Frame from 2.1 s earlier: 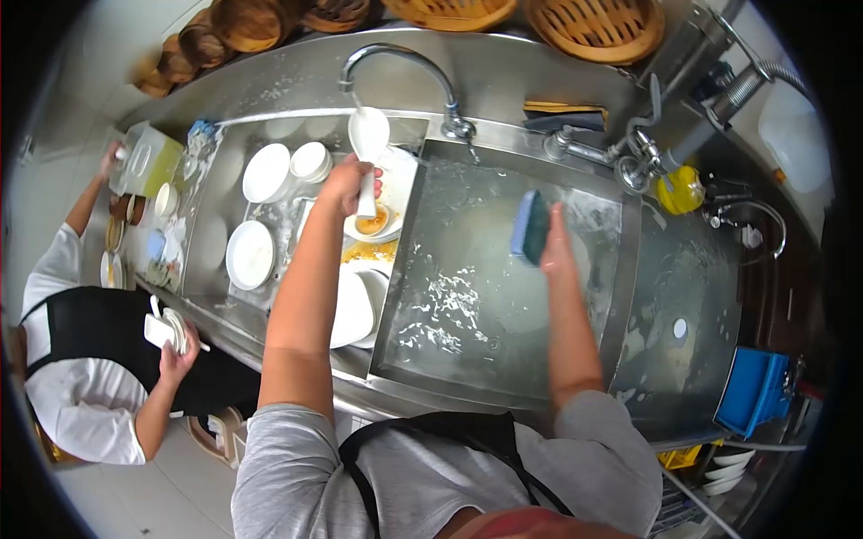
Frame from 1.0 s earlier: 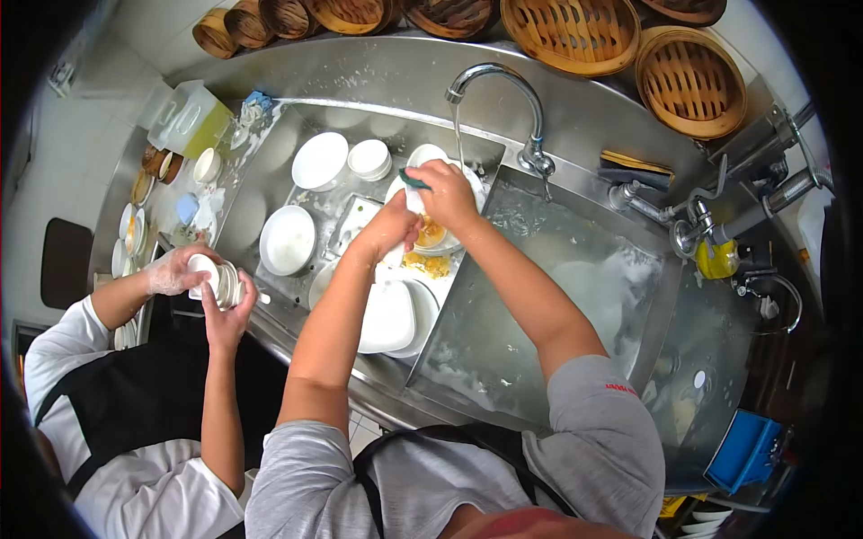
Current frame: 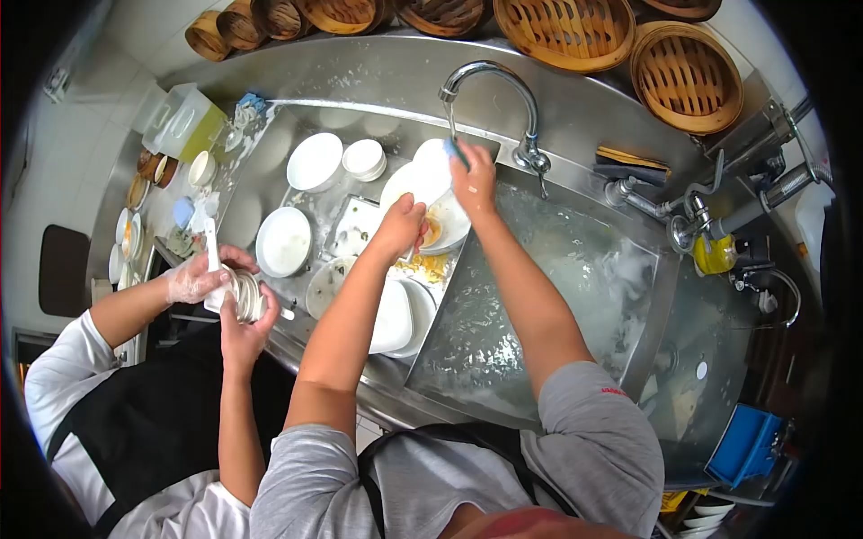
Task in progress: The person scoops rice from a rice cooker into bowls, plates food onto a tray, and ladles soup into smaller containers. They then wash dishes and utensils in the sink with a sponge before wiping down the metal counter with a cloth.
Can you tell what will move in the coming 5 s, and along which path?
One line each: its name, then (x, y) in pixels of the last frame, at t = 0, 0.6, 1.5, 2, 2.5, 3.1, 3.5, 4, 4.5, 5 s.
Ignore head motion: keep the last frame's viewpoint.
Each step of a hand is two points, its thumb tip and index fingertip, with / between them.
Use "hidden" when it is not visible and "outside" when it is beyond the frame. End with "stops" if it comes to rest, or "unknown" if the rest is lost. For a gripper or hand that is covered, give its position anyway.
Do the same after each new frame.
white plastic rice paddle: (426, 186) (439, 200) (436, 133) (442, 139) (446, 122) (450, 181) (453, 169) (437, 130) (443, 165) (418, 219)
blue and green sponge: (457, 152) (486, 182) (546, 158) (790, 275) (779, 278) (765, 281) stops
left hand: (423, 205)/(424, 213) (422, 224)/(413, 222) (446, 154)/(446, 153) (450, 161)/(446, 161) (458, 145)/(452, 151) (446, 195)/(445, 199) (432, 193)/(434, 187) (416, 161)/(416, 154) (433, 184)/(439, 184) (398, 243)/(397, 230)
right hand: (450, 164)/(449, 142) (487, 151)/(488, 159) (542, 177)/(560, 158) (787, 284)/(787, 267) (772, 258)/(770, 257) (615, 287)/(614, 281) (506, 173)/(489, 165) (567, 267)/(569, 257) (695, 304)/(707, 296) (567, 330)/(578, 304)

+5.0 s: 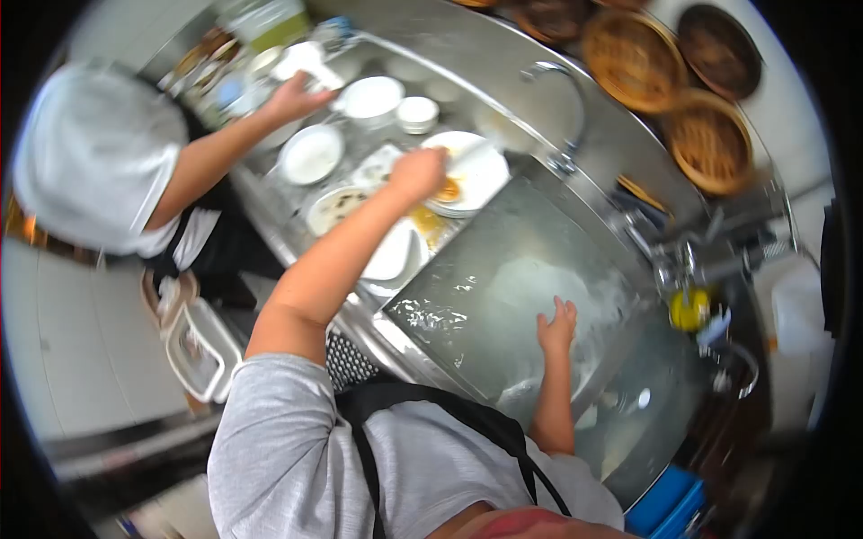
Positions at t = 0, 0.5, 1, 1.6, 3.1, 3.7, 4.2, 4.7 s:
white plastic rice paddle: (461, 160) (275, 347) (240, 499) outside outside outside (129, 533) (127, 506)
left hand: (437, 172)/(439, 163) (253, 381)/(258, 367) (247, 517)/(245, 513) outside outside outside outside outside
right hand: (541, 318)/(558, 300) (374, 292)/(366, 264) (255, 414)/(251, 403) (215, 446)/(215, 441) (172, 531)/(173, 527) outside (130, 534)/(131, 534) (126, 509)/(126, 506)

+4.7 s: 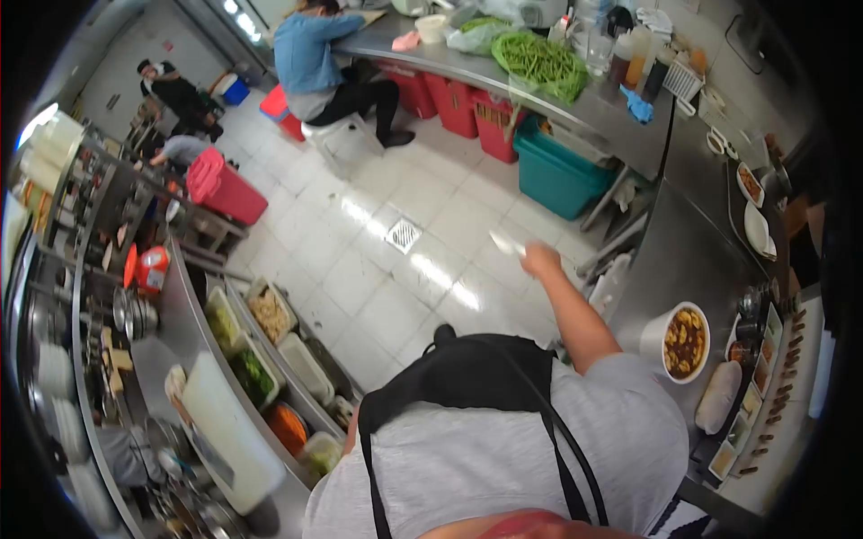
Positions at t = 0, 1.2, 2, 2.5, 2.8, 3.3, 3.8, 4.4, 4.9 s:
white plastic rice paddle: (511, 247) outside outside outside hidden hidden hidden hidden hidden
blue cleaning cloth: (636, 104) (636, 104) (636, 104) (636, 104) (636, 104) (679, 156) (664, 258) (573, 403) (590, 398)
left hand: (375, 402)/(368, 405) (378, 99)/(375, 100) (408, 14)/(401, 5) (562, 64)/(572, 51) (635, 108)/(638, 94) (678, 170)/(687, 166) (683, 252)/(680, 261) (751, 299)/(768, 286) (746, 303)/(764, 294)
right hand: (520, 258)/(530, 258) outside (515, 17)/(522, 11) (568, 177)/(578, 179) (529, 270)/(538, 277) (624, 242)/(631, 250) (662, 257)/(671, 265) (569, 437)/(572, 440) (599, 409)/(599, 411)

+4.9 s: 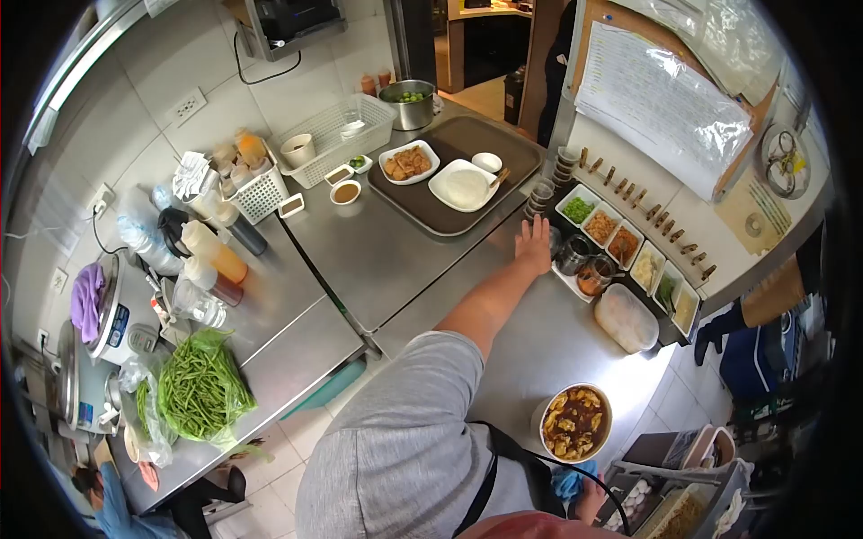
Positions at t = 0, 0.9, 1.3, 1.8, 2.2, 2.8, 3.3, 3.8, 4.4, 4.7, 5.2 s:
blue cleaning cloth: (572, 481) (551, 449) (535, 425) (569, 327) (581, 353) (572, 405) (575, 394) (524, 406) (503, 406) (414, 381) (277, 350)
white paper tub of soup: (573, 423) (573, 423) (541, 358) (541, 359) (541, 360) (554, 368) (565, 357) (563, 363) stops
left hand: (544, 255)/(543, 219) (561, 334)/(564, 332) (542, 309)/(546, 318) (542, 313)/(547, 317) (540, 313)/(547, 314) (522, 352)/(524, 349) (550, 334)/(550, 325) (539, 354)/(535, 343) (469, 387)/(474, 386) (422, 367)/(431, 361) (294, 369)/(265, 349)
right hand: (587, 481)/(588, 476) (571, 428)/(572, 414) (565, 397)/(564, 385) (566, 322)/(560, 313) (583, 365)/(581, 352) (576, 400)/(583, 389) (575, 391)/(579, 379) (539, 404)/(544, 395) (493, 425)/(501, 416) (413, 408)/(405, 393) (461, 478)/(465, 469)

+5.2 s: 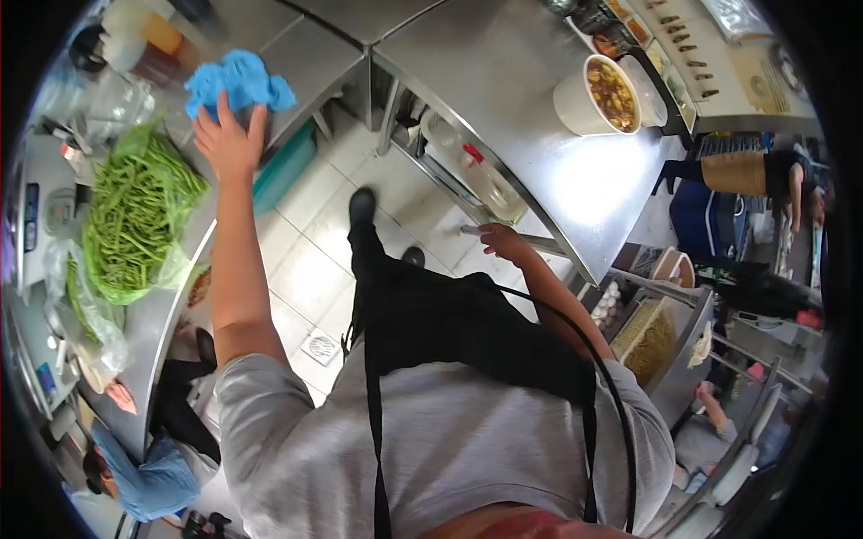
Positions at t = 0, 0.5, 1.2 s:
blue cleaning cloth: (239, 84) (222, 94) (197, 90)
left hand: (263, 109)/(218, 96) (262, 102)/(213, 98) (127, 135)/(105, 139)
right hand: (481, 240)/(479, 231) (464, 216)/(464, 209) (461, 234)/(462, 223)

